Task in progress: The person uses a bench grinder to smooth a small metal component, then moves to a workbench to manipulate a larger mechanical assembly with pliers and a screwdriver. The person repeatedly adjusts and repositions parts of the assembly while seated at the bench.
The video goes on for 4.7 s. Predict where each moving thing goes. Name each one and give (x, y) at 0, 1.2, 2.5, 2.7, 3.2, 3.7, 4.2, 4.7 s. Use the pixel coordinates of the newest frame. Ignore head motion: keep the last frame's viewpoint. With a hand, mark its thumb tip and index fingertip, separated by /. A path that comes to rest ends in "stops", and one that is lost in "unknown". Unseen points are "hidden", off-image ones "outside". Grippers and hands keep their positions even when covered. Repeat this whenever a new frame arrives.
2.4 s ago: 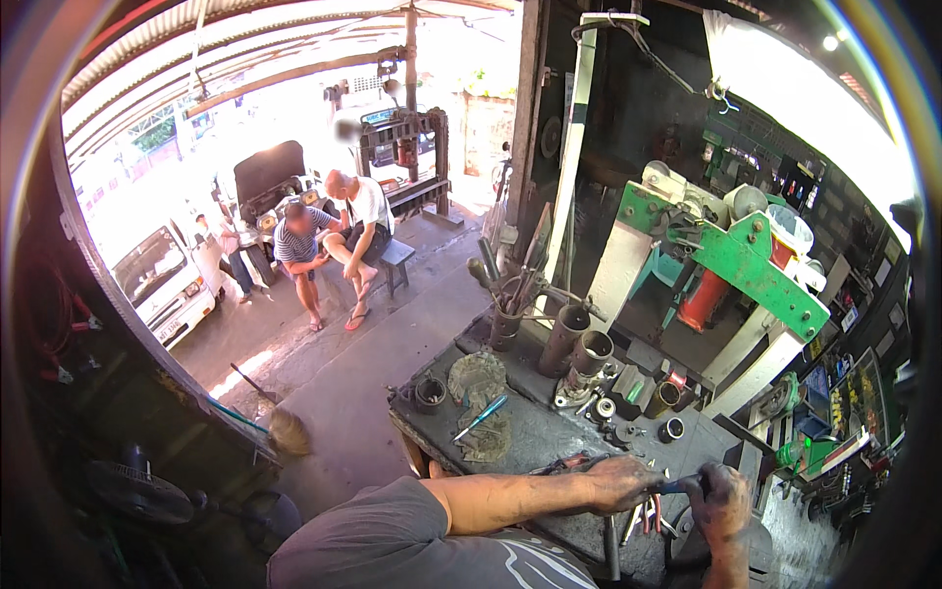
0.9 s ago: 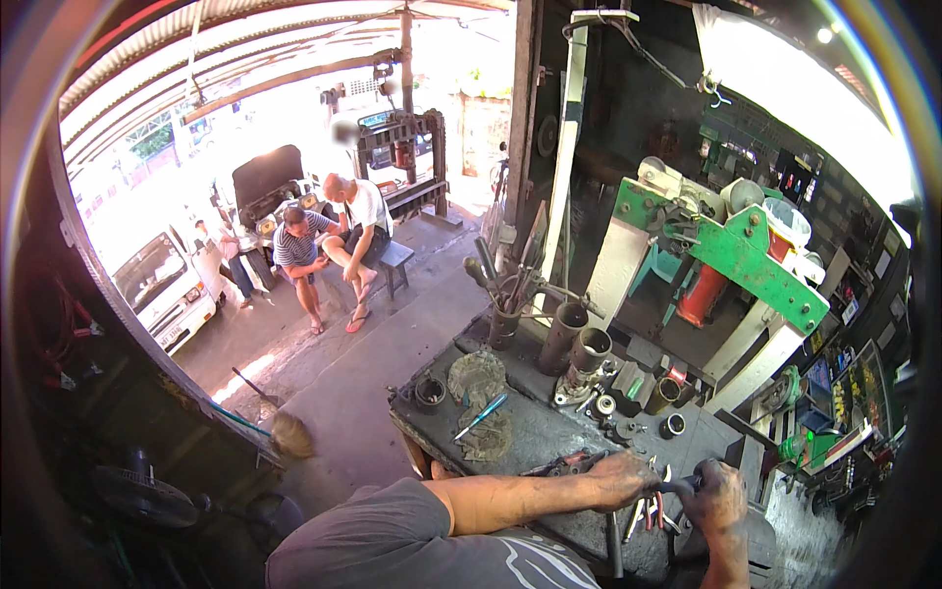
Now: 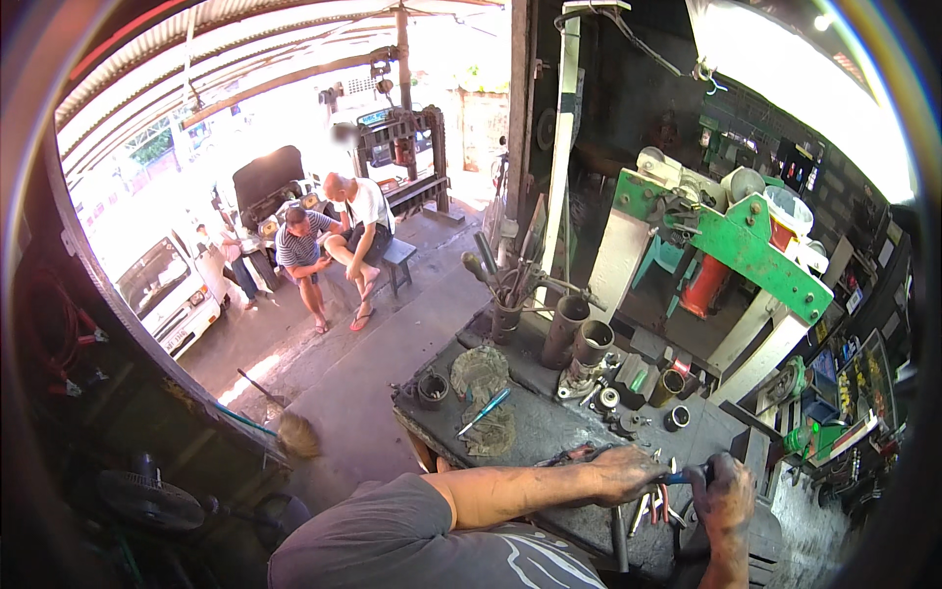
blue-handled screwdriver: (676, 479) (674, 487) (670, 480) (677, 485) (683, 506) (683, 502) (674, 510) (675, 505)
round metal pulley assembly: hidden hidden (615, 478) (611, 479) (612, 486) (611, 489) stops
left hand: (644, 489)/(661, 472) (642, 493)/(648, 482) (601, 504)/(624, 445) (594, 504)/(626, 446) (581, 510)/(621, 452) (573, 514)/(625, 455) (577, 518)/(625, 460) (571, 521)/(622, 465)
right hand: (690, 479)/(707, 468) (683, 493)/(699, 480) (681, 476)/(668, 481) (675, 489)/(661, 496) (671, 481)/(654, 490) (670, 492)/(657, 495) (663, 498)/(648, 500) (655, 484)/(643, 494)

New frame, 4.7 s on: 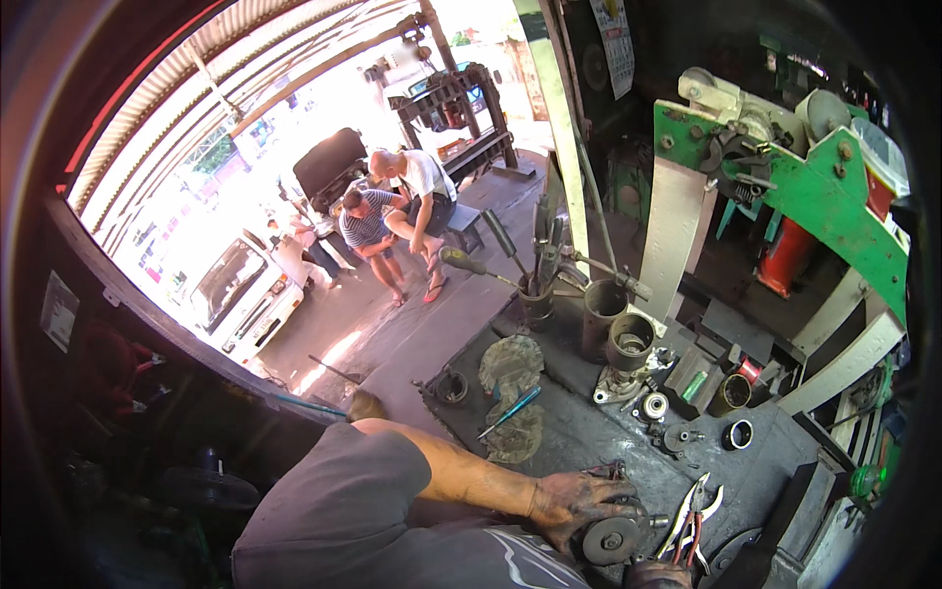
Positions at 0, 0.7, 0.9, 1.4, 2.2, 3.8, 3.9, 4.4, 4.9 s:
round metal pulley assembly: (611, 540) (618, 536) (615, 541) (609, 548) (620, 527) (628, 526) stops
left hand: (563, 559)/(637, 508) (571, 555)/(643, 504) (569, 559)/(640, 507) (565, 564)/(638, 515) (575, 547)/(644, 495) (582, 548)/(645, 494) stops
right hand: (635, 570)/(631, 566) outside (616, 580)/(628, 573) (624, 533)/(622, 535) outside/(661, 588) outside outside outside outside

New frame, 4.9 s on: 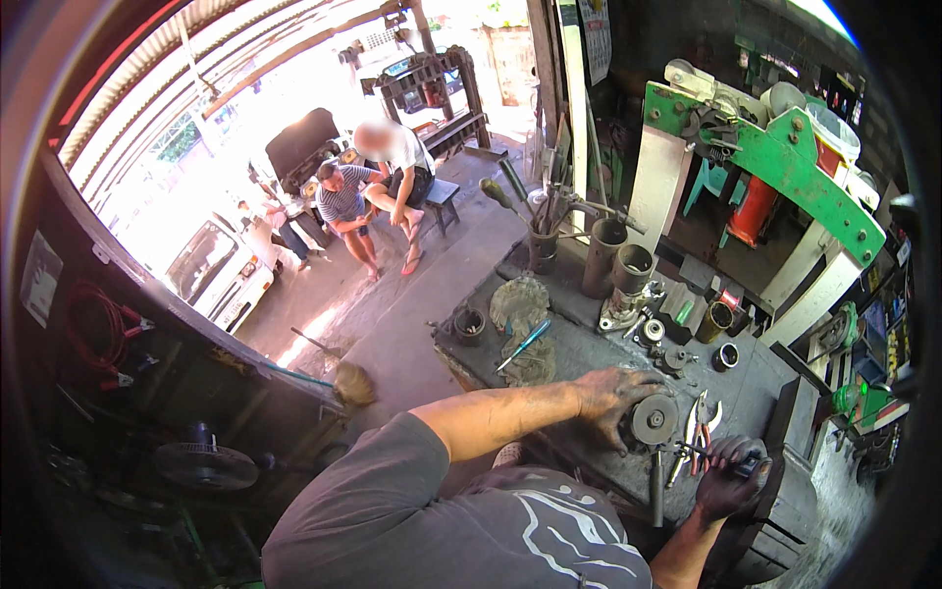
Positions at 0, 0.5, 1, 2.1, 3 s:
blue-handled screwdriver: (727, 461) (725, 453) (708, 451) (722, 452) (718, 453)
right hand: (764, 463)/(734, 462) (759, 456)/(722, 453) (740, 452)/(708, 448) (772, 449)/(740, 449) (755, 459)/(720, 450)

